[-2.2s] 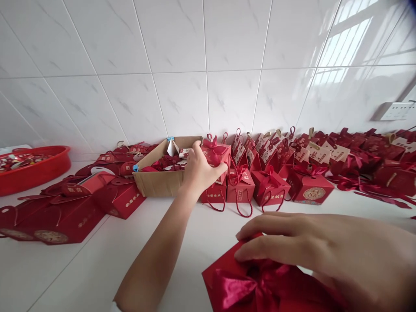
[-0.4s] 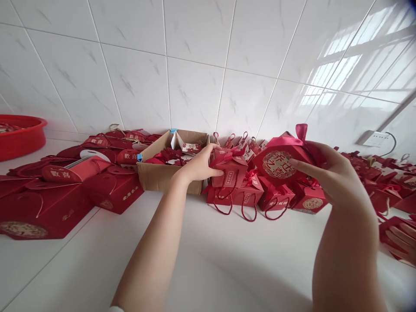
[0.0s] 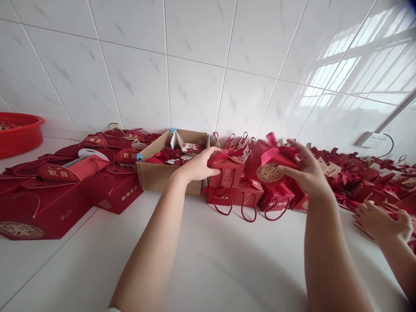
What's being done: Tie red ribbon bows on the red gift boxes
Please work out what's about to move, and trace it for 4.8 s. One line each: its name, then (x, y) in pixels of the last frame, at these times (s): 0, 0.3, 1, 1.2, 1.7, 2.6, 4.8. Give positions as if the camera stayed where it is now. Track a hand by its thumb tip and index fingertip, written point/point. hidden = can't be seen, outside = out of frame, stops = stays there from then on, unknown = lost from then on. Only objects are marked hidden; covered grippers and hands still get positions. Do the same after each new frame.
red gift box with satin bow and gold emblem: (272, 165) (263, 173) (259, 174) (260, 174) (260, 167) (255, 174) (255, 181)
left hand: (220, 172)/(227, 153) (218, 173)/(227, 154) (221, 171)/(226, 150) (220, 173)/(226, 151) (219, 174)/(228, 152) (218, 173)/(224, 152) (97, 237)/(72, 231)
right hand: (278, 167)/(283, 143) (270, 177)/(266, 159) (265, 169)/(270, 160) (266, 180)/(266, 151) (259, 167)/(264, 151) (250, 172)/(253, 155) (236, 158)/(224, 137)

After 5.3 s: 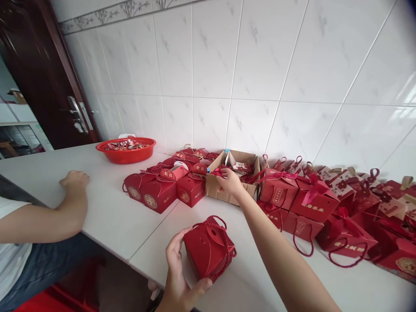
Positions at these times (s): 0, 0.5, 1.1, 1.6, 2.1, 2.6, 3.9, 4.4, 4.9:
red gift box with rope handles: (209, 250) (216, 246) (216, 243) (214, 244) (219, 244) (221, 246) (219, 265) stops
red satin ribbon: (218, 173) (238, 174) outside (262, 305) (258, 292) (257, 293) (226, 242) hidden hidden
left hand: (207, 273)/(184, 231) (218, 269)/(196, 229) (209, 269)/(221, 256) (209, 294)/(213, 297) (213, 238)/(215, 223) (215, 242)/(221, 224) (212, 238)/(213, 230) (209, 250)/(207, 249) (191, 246)/(192, 241)
right hand: (215, 177)/(217, 174) (238, 166)/(236, 170) (289, 214)/(277, 216) (230, 225)/(229, 220) (226, 231)/(221, 212) (226, 232)/(220, 212) (226, 231)/(226, 234) unknown

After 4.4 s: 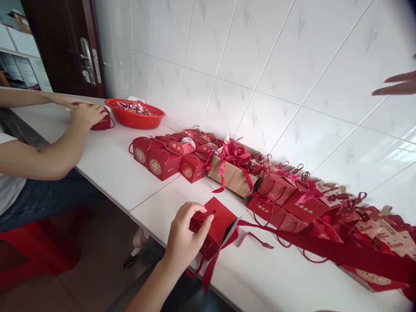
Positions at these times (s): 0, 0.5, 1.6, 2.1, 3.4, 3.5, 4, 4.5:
red satin ribbon: hidden hidden (221, 238) (221, 235) (216, 207) (215, 206) (214, 213) (218, 212)
left hand: (209, 216)/(206, 214) (194, 208)/(194, 206) (205, 199)/(197, 215) (213, 196)/(198, 211) (195, 212)/(196, 215) (190, 208)/(187, 216) (182, 204)/(167, 220) (171, 200)/(157, 218)

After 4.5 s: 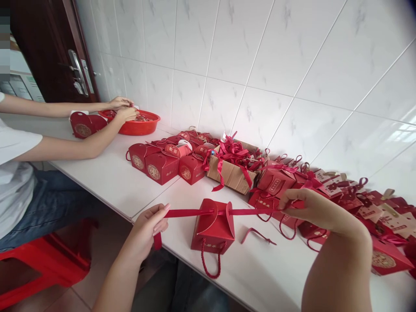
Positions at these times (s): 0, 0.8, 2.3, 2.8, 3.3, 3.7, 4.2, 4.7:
red gift box with rope handles: (213, 227) (213, 227) (240, 219) (243, 217) (245, 217) (247, 209) (249, 204) (252, 201)
red satin ribbon: (218, 211) (225, 208) (255, 193) (258, 192) (255, 191) (259, 188) (257, 187) (260, 184)
left hand: (170, 204)/(158, 223) (171, 171)/(169, 177) (268, 159)/(255, 151) (266, 142)/(261, 137) (267, 150)/(260, 159) (255, 132)/(252, 137) (257, 134)/(251, 139) (259, 130)/(256, 142)
right hand: (283, 211)/(282, 213) (299, 169)/(301, 184) (310, 164)/(313, 166) (310, 169)/(309, 169) (325, 164)/(332, 166) (333, 160)/(342, 162) (326, 157)/(328, 160) (311, 159)/(311, 159)

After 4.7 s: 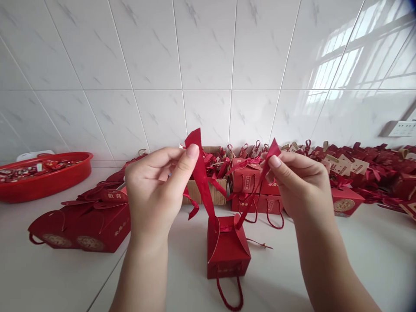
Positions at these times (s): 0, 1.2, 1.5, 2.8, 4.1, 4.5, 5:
red gift box with rope handles: (228, 248) (237, 256) stops
red satin ribbon: (226, 228) (233, 235) (232, 205) (235, 193) (236, 237) (241, 242) (241, 240)
left hand: (196, 151)/(200, 168) (213, 156)/(212, 169) (248, 187)/(242, 192) (235, 190)/(235, 196) (148, 271)/(150, 245) (219, 247)/(216, 233) (231, 241)/(223, 242)
right hand: (271, 161)/(270, 161) (275, 154)/(275, 157) (251, 176)/(245, 176) (248, 196)/(242, 207) (316, 237)/(315, 242) (267, 232)/(267, 238) (250, 239)/(263, 253)

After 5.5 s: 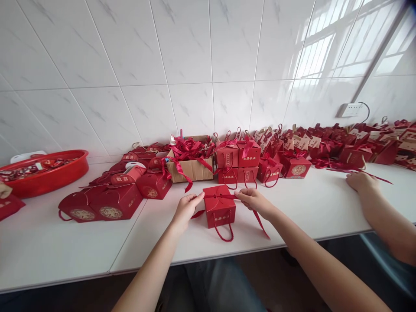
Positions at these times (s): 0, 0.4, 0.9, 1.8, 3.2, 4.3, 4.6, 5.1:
red gift box with rope handles: (220, 206) (223, 208) (224, 209) (223, 214) (224, 218) (223, 227) stops
red satin ribbon: (219, 197) (222, 195) (218, 192) (223, 192) (221, 196) (227, 212) (225, 211) (221, 218)
left hand: (206, 192)/(192, 205) (213, 195)/(199, 204) (204, 185)/(204, 198) (218, 191)/(217, 193) (218, 201)/(219, 200) (221, 205)/(224, 205) (215, 205)/(222, 203) (215, 211)/(218, 211)
right hand: (235, 192)/(246, 201) (232, 191)/(231, 196) (223, 188)/(218, 190) (221, 192)/(224, 194) (221, 197)/(221, 205) (226, 201)/(226, 197) (231, 204)/(221, 208) (233, 213)/(223, 223)

